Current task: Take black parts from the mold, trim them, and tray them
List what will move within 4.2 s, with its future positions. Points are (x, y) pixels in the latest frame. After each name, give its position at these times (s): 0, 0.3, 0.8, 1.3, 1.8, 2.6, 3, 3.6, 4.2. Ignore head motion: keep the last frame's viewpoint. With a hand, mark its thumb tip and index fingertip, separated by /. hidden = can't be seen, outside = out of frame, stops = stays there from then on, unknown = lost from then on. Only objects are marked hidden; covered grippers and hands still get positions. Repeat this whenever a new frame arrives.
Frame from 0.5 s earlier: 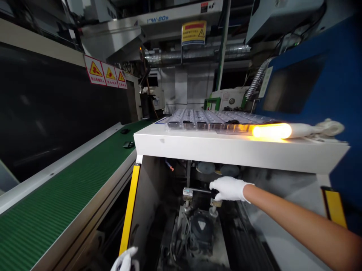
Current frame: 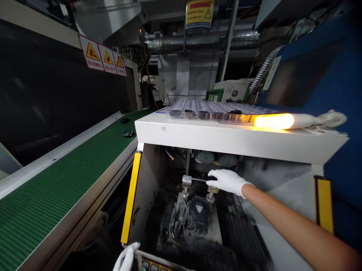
black molded plastic part: hidden hidden (153, 227) (183, 173) (190, 173) (185, 174) stops
right hand: (209, 184)/(208, 175) (208, 176)/(213, 167) (208, 177)/(217, 165) (224, 197)/(232, 185) (220, 224)/(222, 207) (216, 229)/(216, 212) (224, 228)/(224, 211) (209, 175)/(220, 167) (210, 179)/(222, 168)

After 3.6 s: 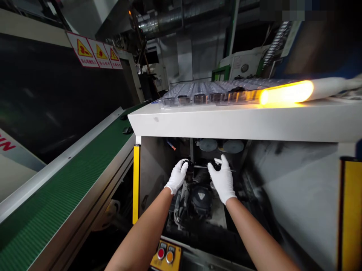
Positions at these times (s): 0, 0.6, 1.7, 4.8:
left hand: (186, 163)/(188, 161) (188, 165)/(190, 162) (177, 170)/(181, 166) unknown
right hand: (210, 163)/(222, 154) (210, 167)/(225, 155) (187, 181)/(191, 170) unknown

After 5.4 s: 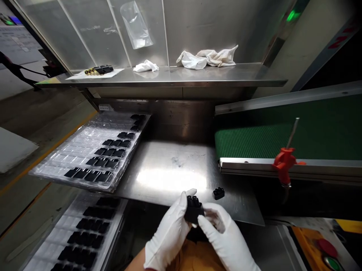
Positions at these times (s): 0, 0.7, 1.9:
black molded plastic part: (193, 210) (193, 209) (193, 227)
left hand: (184, 192)/(195, 190) (190, 213)/(200, 197) (208, 241)/(203, 223)
right hand: (200, 215)/(199, 208) (205, 236)/(204, 224) (213, 231)/(212, 220)

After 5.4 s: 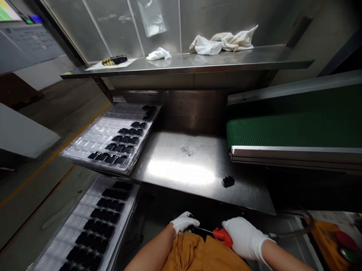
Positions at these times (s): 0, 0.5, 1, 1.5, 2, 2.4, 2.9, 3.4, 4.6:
red air blow gun: (223, 236) (225, 229) (225, 233) (229, 232) (223, 236) (223, 237) (221, 230) (227, 227) (227, 226)
left hand: (199, 223)/(193, 219) (191, 230)/(193, 218) (194, 207)/(194, 215) (196, 212)/(196, 212) (190, 206)/(186, 210) (190, 204)/(187, 211) (192, 208)/(188, 212) (198, 224)/(196, 212) (197, 211)/(194, 209)
right hand: (223, 243)/(228, 238) (236, 234)/(232, 231) (236, 240)/(232, 235) (241, 240)/(236, 235) (233, 243)/(230, 237) (233, 243)/(231, 237) (233, 238)/(229, 232) (242, 239)/(236, 232) (240, 238)/(235, 232)

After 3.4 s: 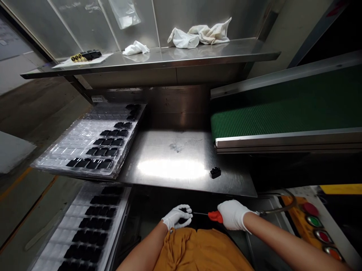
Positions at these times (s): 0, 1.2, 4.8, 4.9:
red air blow gun: (216, 217) (216, 216) hidden (211, 200)
black molded plastic part: (183, 217) (185, 214) (76, 139) (91, 137)
left hand: (191, 218)/(188, 207) (189, 206)/(186, 204) (86, 139)/(87, 140) (100, 135)/(101, 136)

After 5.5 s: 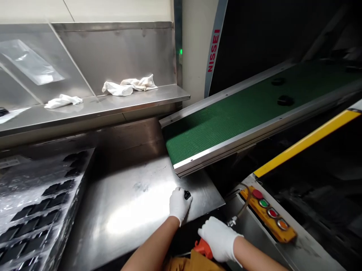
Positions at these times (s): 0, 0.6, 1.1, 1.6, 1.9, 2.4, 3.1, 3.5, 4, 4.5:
red air blow gun: (204, 248) (210, 234) (231, 146) (206, 156) stops
black molded plastic part: (187, 195) (163, 225) (167, 237) (166, 234) (168, 230) (179, 216) (182, 220) (185, 223) (185, 224) (184, 252)
left hand: (190, 197)/(187, 196) (156, 205)/(167, 207) (151, 212)/(173, 218) (148, 212)/(170, 217) (153, 209)/(174, 215) (168, 213)/(176, 212) (177, 225)/(184, 226) (180, 224)/(184, 226) (167, 219)/(184, 237) outside/(186, 222)
right hand: (211, 255)/(208, 242) (213, 233)/(199, 224) (214, 150)/(219, 141) (200, 165)/(210, 153) (183, 231)/(173, 221) (182, 226)/(179, 227) (185, 228)/(183, 245) (184, 232)/(185, 248) (183, 233)/(182, 247) (189, 256)/(179, 229)

